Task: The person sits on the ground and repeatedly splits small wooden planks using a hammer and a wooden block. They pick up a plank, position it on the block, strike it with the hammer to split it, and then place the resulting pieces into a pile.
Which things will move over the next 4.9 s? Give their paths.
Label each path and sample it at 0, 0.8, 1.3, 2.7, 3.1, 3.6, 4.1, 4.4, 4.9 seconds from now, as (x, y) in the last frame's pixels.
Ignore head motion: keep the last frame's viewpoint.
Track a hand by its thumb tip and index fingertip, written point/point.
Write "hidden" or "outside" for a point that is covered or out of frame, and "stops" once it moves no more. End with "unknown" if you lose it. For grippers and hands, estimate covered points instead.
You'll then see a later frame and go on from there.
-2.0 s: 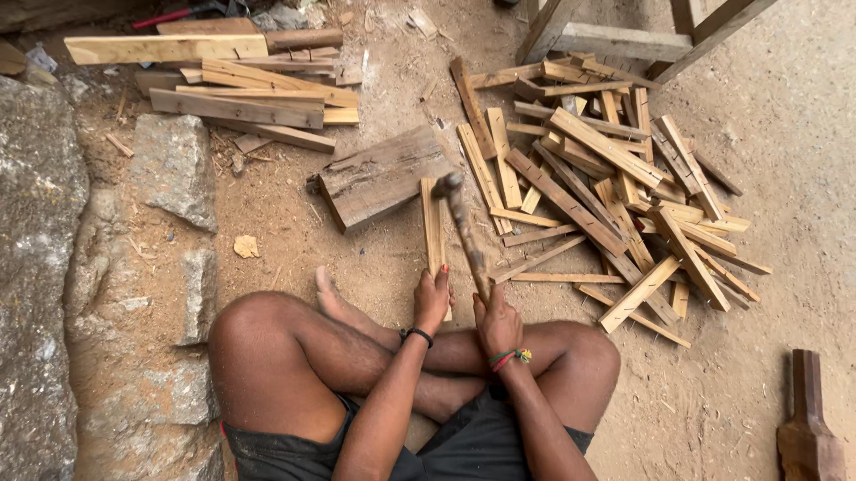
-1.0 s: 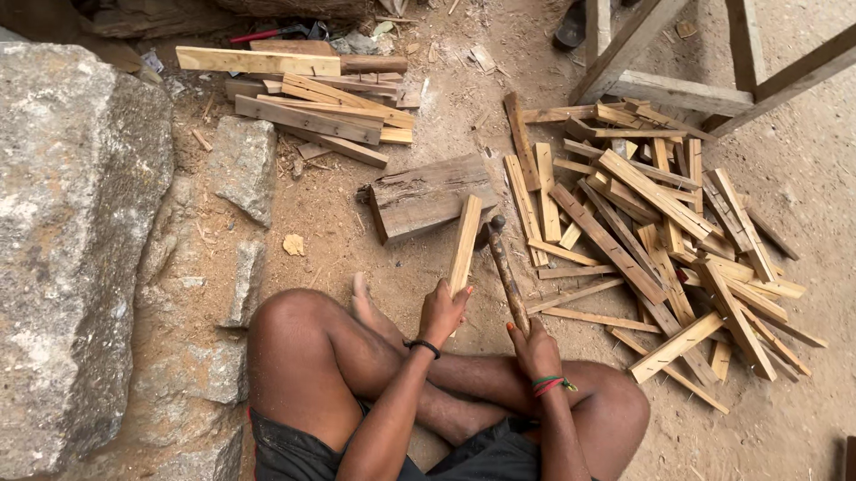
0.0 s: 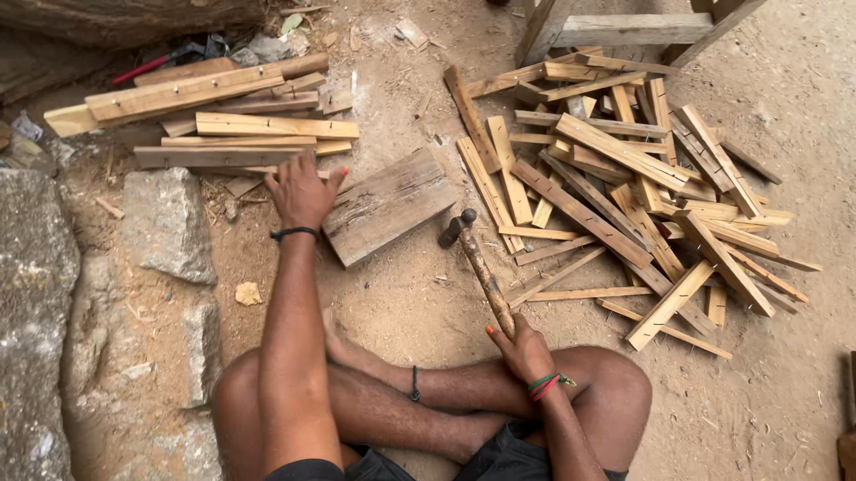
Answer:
ball-peen hammer with wooden handle: (481, 271) (503, 289) (509, 314) (501, 312) (501, 309) (511, 311) (510, 310) (508, 307) (507, 302)
short weathered plank with nails: (556, 277) (556, 277) (556, 277) (406, 239) (400, 244) (421, 257) (433, 258) (434, 231) (437, 211)
left hand: (345, 170)/(307, 148) (450, 190)/(430, 164) (562, 251)/(541, 233) (395, 280)/(347, 239) (382, 291)/(361, 284) (425, 286)/(415, 282) (411, 282)/(438, 284) (424, 258)/(439, 262) (438, 251)/(455, 256)
right hand: (492, 329)/(511, 319) (514, 347)/(529, 338) (514, 363)/(524, 350) (514, 354)/(520, 366) (514, 349)/(519, 360) (527, 344)/(528, 355) (527, 339)/(527, 351) stops

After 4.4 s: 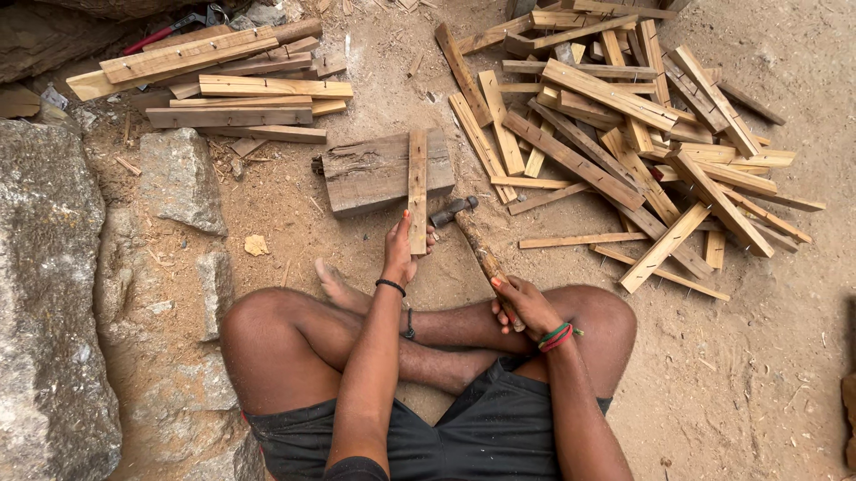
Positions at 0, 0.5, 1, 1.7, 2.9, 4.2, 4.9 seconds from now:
ball-peen hammer with wooden handle: (479, 251) (478, 246) (472, 253) (470, 257) (453, 243) (461, 249) (473, 259)
short weathered plank with nails: (417, 191) (418, 171) (421, 179) (418, 175) (418, 188) (423, 183) (426, 182)
left hand: (405, 213)/(420, 219) (416, 205)/(436, 213) (416, 213)/(435, 217) (417, 205)/(437, 213) (413, 220)/(437, 233) (417, 215)/(440, 226) (418, 221)/(441, 221)
right hand: (495, 280)/(495, 291) (494, 277)/(495, 288) (479, 279)/(481, 281) (479, 275)/(480, 282) (460, 299)/(476, 275) (465, 305)/(481, 283) (469, 310)/(485, 290)

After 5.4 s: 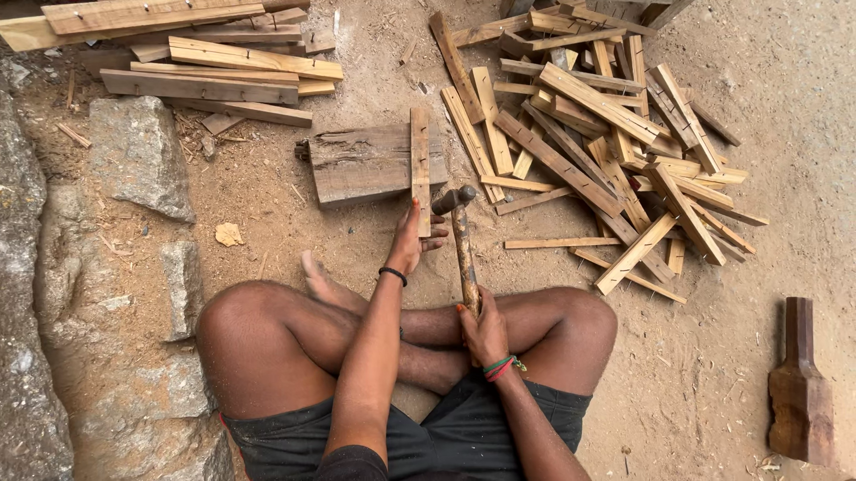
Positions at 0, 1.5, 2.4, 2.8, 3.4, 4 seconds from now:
ball-peen hammer with wooden handle: (464, 254) (549, 211) (468, 241) (515, 226) (500, 198) (477, 204)
short weathered plank with nails: (420, 171) (428, 191) (432, 205) (431, 218) stops
left hand: (412, 202)/(421, 200) (424, 227)/(438, 244) (429, 240)/(443, 259) (425, 252)/(442, 269) (429, 253)/(443, 273) (422, 252)/(436, 271)
right hand: (462, 306)/(474, 285) (503, 281)/(525, 266) (465, 297)/(482, 278) (493, 293)/(509, 275) (477, 265)/(494, 248) (467, 271)/(487, 248)

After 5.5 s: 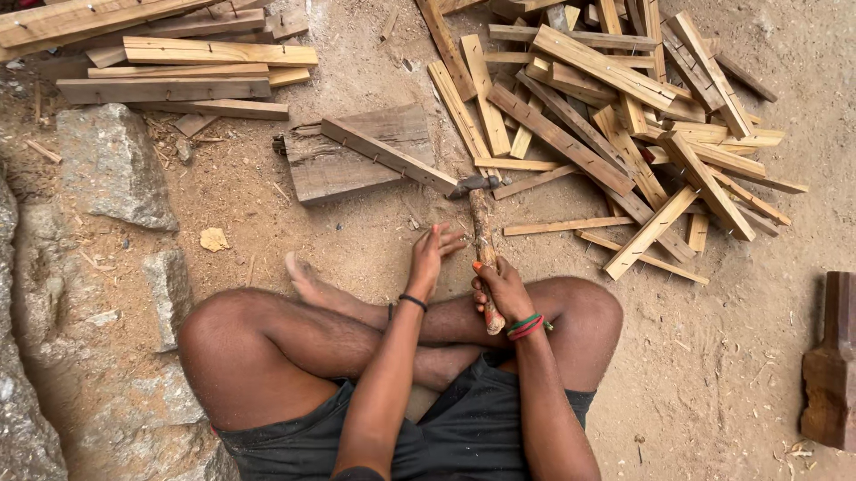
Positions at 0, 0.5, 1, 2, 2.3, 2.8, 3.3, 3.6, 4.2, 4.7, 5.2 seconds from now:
ball-peen hammer with wooden handle: (483, 240) (483, 242) (479, 244) (531, 203) (451, 225) (436, 232) (435, 226) (458, 245) (464, 274) (452, 280) (462, 265)
short weathered plank with nails: (389, 156) (388, 164) (406, 174) (398, 203) (402, 205) (396, 206) (395, 207) (397, 199) (259, 17) outside outside
left hand: (435, 226)/(447, 223) (360, 190)/(354, 127) (389, 195)/(367, 159) (373, 235)/(375, 256) (376, 236)/(376, 257) (376, 240)/(380, 264) (376, 238)/(380, 258) (371, 234)/(376, 259) (211, 78)/(172, 61) (209, 144)/(167, 112) (353, 147)/(343, 124)
right hand: (477, 267)/(482, 266) (473, 268)/(480, 269) (469, 264)/(476, 265) (493, 292)/(522, 264) (460, 283)/(475, 258) (450, 294)/(463, 268) (452, 289)/(465, 271) (455, 303)/(470, 287) (455, 297)/(464, 302) (440, 305)/(452, 308) (446, 296)/(455, 291)

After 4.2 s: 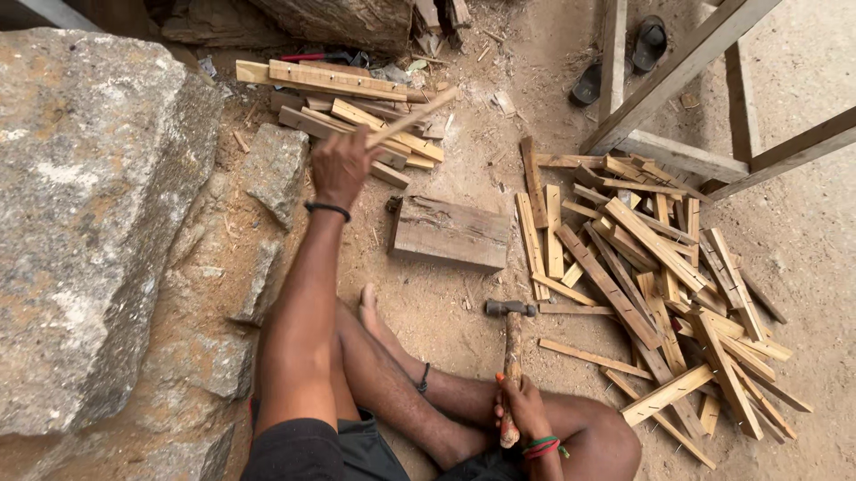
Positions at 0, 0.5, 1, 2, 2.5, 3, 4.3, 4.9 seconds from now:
ball-peen hammer with wooden handle: (512, 358) (503, 358) (515, 347) (517, 340) (517, 342) (517, 341) (494, 336) (472, 320)
short weathered plank with nails: (405, 122) (350, 68) stops
long reddish-brown plank with nails: (609, 286) (609, 286) (609, 286) (607, 284) (608, 283) (601, 237) (470, 219) (477, 255)
left hand: (382, 150)/(362, 133) (348, 192)/(333, 162) (454, 225)/(453, 207) (561, 234)/(569, 226) (576, 247)/(586, 238) (538, 252)/(528, 246) (448, 269)/(440, 274) (468, 298)/(460, 305)
right hand: (500, 376)/(506, 385) (489, 376)/(496, 384) (498, 369)/(503, 369) (501, 368)/(503, 367) (503, 373)/(505, 369) (502, 365)/(502, 365) (481, 373)/(485, 363) (463, 352)/(463, 347)

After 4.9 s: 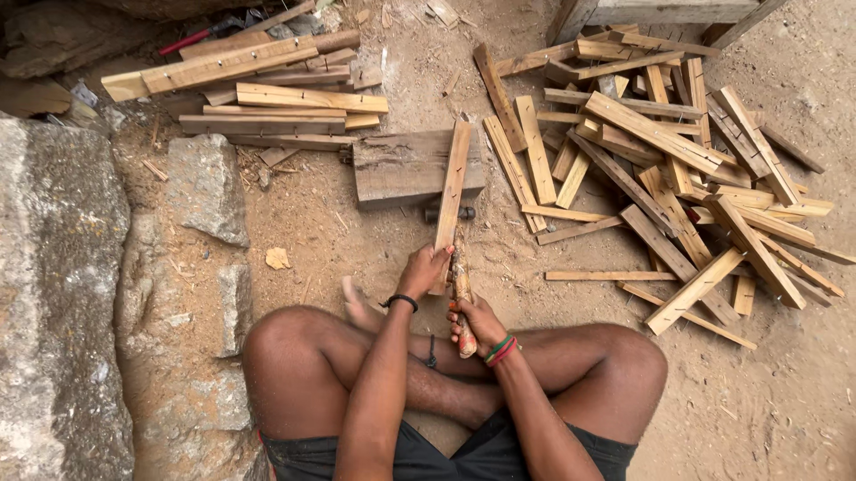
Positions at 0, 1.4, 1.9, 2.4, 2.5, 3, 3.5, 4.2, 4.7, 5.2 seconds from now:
ball-peen hammer with wooden handle: (459, 271) (507, 208) (517, 213) (514, 221) (538, 215) (498, 221) (478, 229) (494, 232) (519, 241) (541, 245)
long reddish-brown plank with nails: (451, 200) (439, 222) (439, 232) (442, 226) (442, 222) (439, 221) (441, 225) (441, 214) (463, 204) (463, 176)
left hand: (451, 249)/(446, 257) (445, 263)/(446, 275) (447, 265)/(448, 280) (448, 264)/(452, 274) (448, 266)/(451, 279) (448, 263)/(450, 275) (442, 263)/(449, 268) (441, 260)/(450, 269) (448, 258)/(457, 267) (448, 223)/(456, 236)
right hand: (456, 305)/(455, 300) (501, 285)/(519, 273) (505, 276)/(520, 279) (503, 283)/(518, 289) (513, 285)/(530, 293) (494, 285)/(511, 285) (488, 283)/(505, 279) (494, 290)/(509, 286) (505, 296)/(514, 299) (517, 291)/(523, 294)

